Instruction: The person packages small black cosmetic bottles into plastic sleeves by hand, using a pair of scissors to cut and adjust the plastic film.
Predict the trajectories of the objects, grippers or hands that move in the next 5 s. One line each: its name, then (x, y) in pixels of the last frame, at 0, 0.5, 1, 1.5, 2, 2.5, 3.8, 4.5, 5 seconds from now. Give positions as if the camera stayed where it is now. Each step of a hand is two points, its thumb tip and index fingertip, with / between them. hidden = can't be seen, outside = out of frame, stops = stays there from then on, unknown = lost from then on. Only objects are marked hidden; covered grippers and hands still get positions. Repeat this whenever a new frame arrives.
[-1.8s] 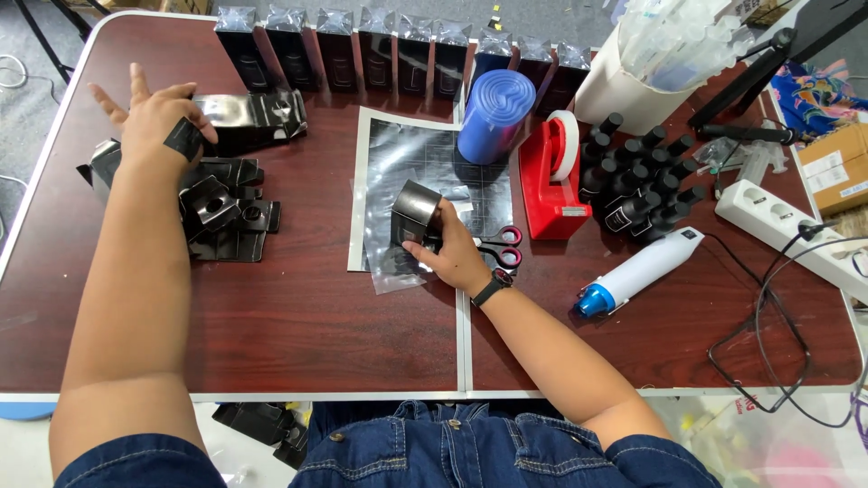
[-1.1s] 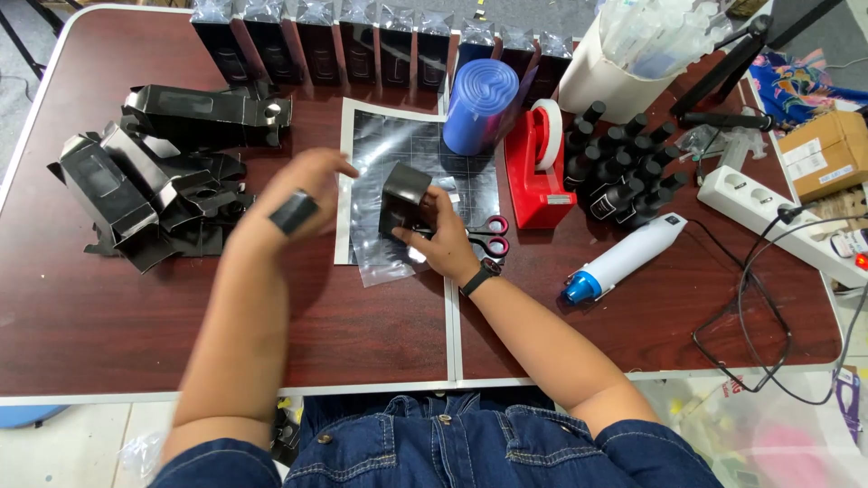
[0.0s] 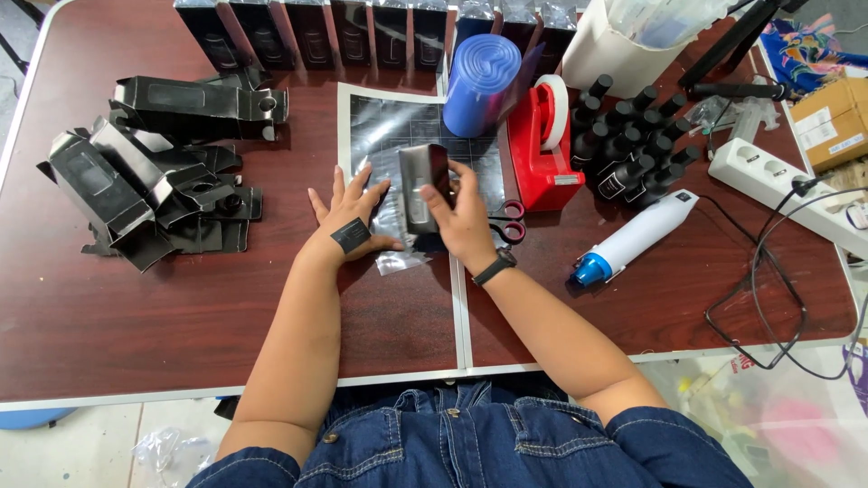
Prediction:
assembled black box: (425, 188) (406, 191) stops
small black label sticker: (351, 235) (350, 235) (359, 238) (352, 238) (368, 234) (384, 234) (385, 242) (375, 248) (432, 206)
scissors with pink and black handles: (496, 221) (459, 223) (477, 185) (482, 197) (489, 213) stops
left hand: (402, 251)/(389, 184) (401, 249)/(381, 183) (410, 252)/(386, 177) (407, 241)/(389, 179) (381, 180)/(361, 149) (386, 194)/(373, 158) (381, 191)/(372, 164) (370, 200)/(362, 156) (374, 190)/(364, 155)
right hand: (420, 188)/(441, 166) (470, 225)/(468, 219) (459, 185)/(473, 172) (418, 226)/(428, 172) (395, 222)/(393, 204) (385, 232)/(387, 210) (395, 235)/(393, 233) (390, 250)/(386, 249) (430, 211)/(431, 201)

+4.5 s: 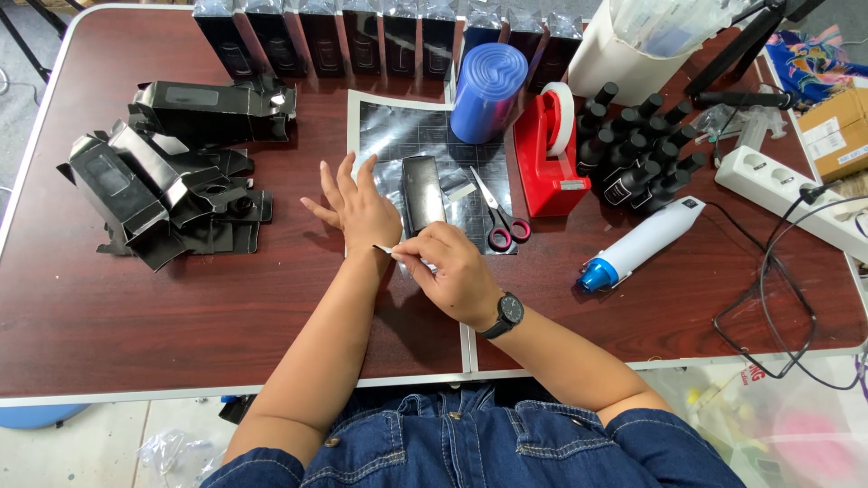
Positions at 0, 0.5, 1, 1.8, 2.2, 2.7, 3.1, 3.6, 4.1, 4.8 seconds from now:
assembled black box: (423, 192) (423, 192) (435, 191) (421, 200) (429, 202) (435, 208) stops
small black label sticker: (385, 249) (442, 209) (449, 195) (458, 176) (456, 179) (442, 185) stops
left hand: (380, 205)/(372, 161) (383, 195)/(374, 160) (431, 202)/(415, 177) (404, 180)/(400, 164) (395, 183)/(406, 179) (400, 179)/(435, 180) (398, 181)/(431, 180) (405, 182)/(432, 185) (411, 181)/(433, 179) (418, 185)/(421, 174)
right hand: (400, 252)/(396, 251) (440, 213)/(441, 205) (448, 202)/(473, 174) (483, 185)/(484, 178) (480, 183)/(480, 174) (467, 184)/(468, 178) (461, 186)/(463, 179) stops

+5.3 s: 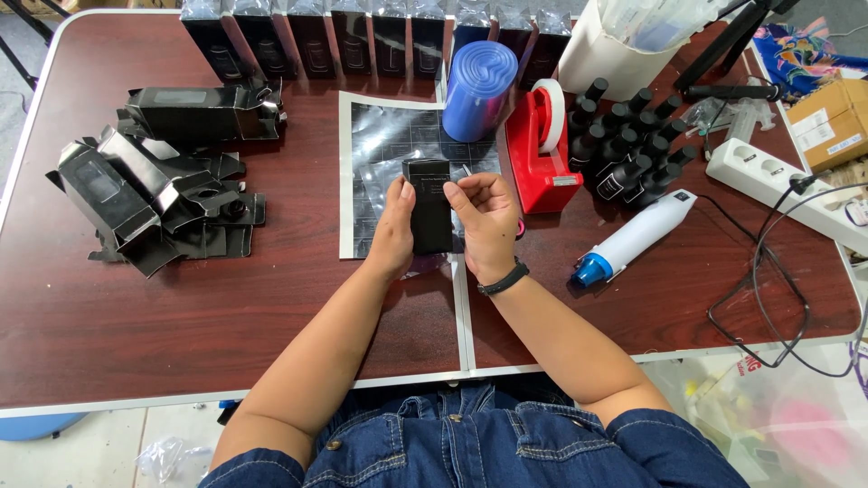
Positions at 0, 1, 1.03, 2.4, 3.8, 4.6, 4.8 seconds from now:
left hand: (404, 184)/(415, 169) (419, 192)/(426, 174) (420, 193)/(427, 176) (418, 192)/(438, 183) (421, 191)/(420, 201) (425, 196)/(421, 204) (427, 189)/(425, 192)
right hand: (448, 183)/(461, 180) (434, 193)/(452, 157) (433, 193)/(452, 157) (437, 193)/(452, 159) (445, 181)/(433, 163) stops

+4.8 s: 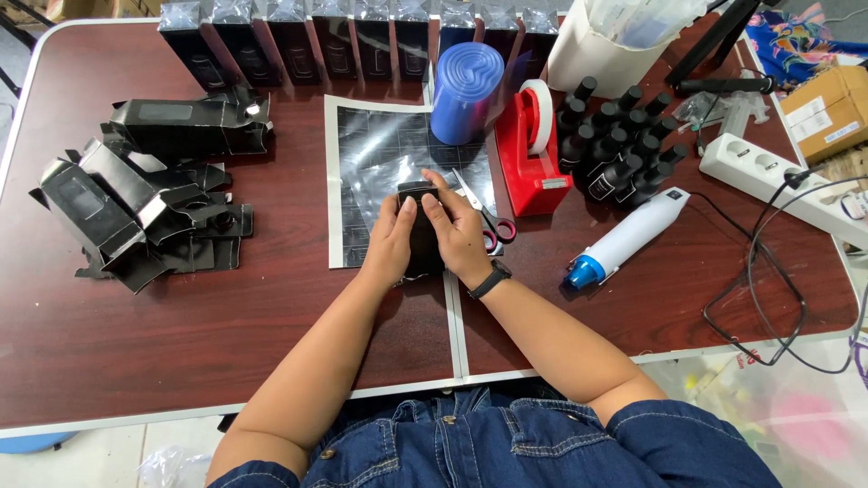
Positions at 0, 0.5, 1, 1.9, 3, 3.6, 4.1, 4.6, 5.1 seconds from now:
assembled black box: (420, 228) (422, 228) (421, 228) (421, 226) (419, 222) (409, 197) (407, 204) (419, 206) (421, 204)
left hand: (414, 198)/(414, 199) (423, 203)/(411, 203) (407, 195)/(410, 200) (408, 194)/(417, 196) (409, 206)/(411, 195) (408, 202)/(392, 173) (419, 209)/(410, 192) (417, 204)/(416, 205) (405, 204)/(421, 203)
right hand: (427, 195)/(425, 169) (430, 192)/(422, 169) (430, 193)/(416, 179) (434, 192)/(429, 162) (426, 216)/(430, 158) (429, 194)/(433, 160) (412, 225)/(442, 143) (422, 230)/(431, 159) (426, 220)/(439, 149)

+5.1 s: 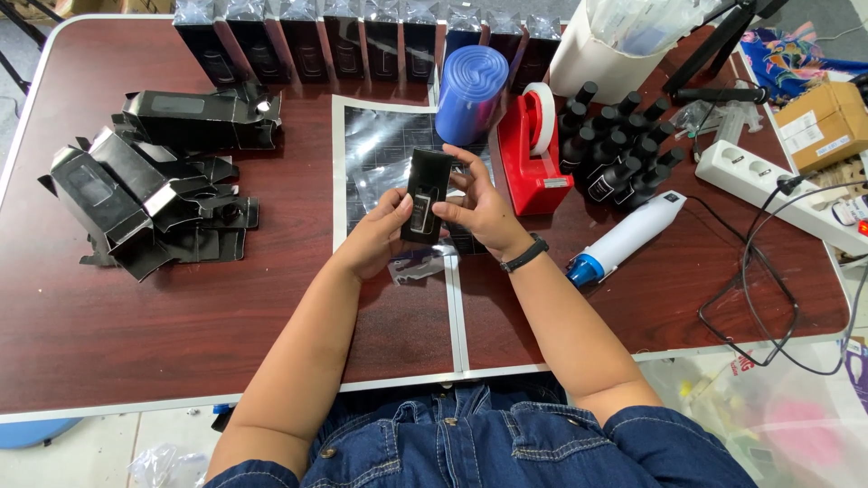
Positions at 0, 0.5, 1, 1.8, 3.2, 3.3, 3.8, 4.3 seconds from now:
assembled black box: (426, 197) (417, 181) (409, 172) (412, 170) (413, 164) (415, 164) (414, 169) (409, 167)
left hand: (411, 195)/(426, 197) (401, 187)/(410, 189) (393, 185)/(397, 184) (402, 192)/(389, 179) (412, 195)/(395, 173) (410, 193)/(396, 173) (406, 190)/(391, 163) (427, 200)/(386, 168)
right hand: (431, 212)/(445, 144) (432, 195)/(441, 156) (409, 223)/(434, 153) (424, 206)/(438, 160) (414, 207)/(429, 165) (413, 208)/(429, 166) (421, 203)/(440, 151) (404, 211)/(428, 142)

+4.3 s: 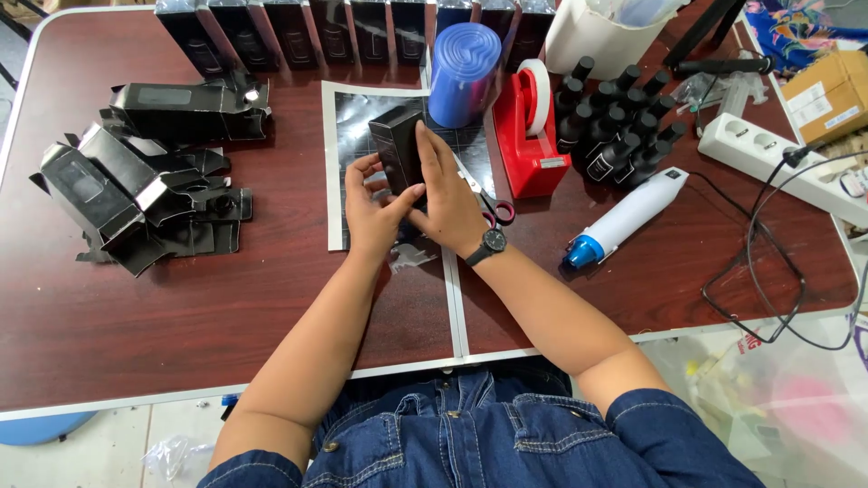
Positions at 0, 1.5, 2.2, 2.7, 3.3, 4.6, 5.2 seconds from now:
left hand: (421, 186)/(378, 155) (408, 186)/(373, 144) (408, 187)/(373, 147) (409, 184)/(373, 146) (382, 172)/(364, 139) (412, 184)/(394, 159) (391, 175)/(366, 138)
right hand: (397, 198)/(417, 125) (398, 186)/(397, 157) (399, 178)/(399, 163) (408, 183)/(398, 160) (406, 190)/(415, 141) (420, 179)/(427, 141) (411, 187)/(419, 153)

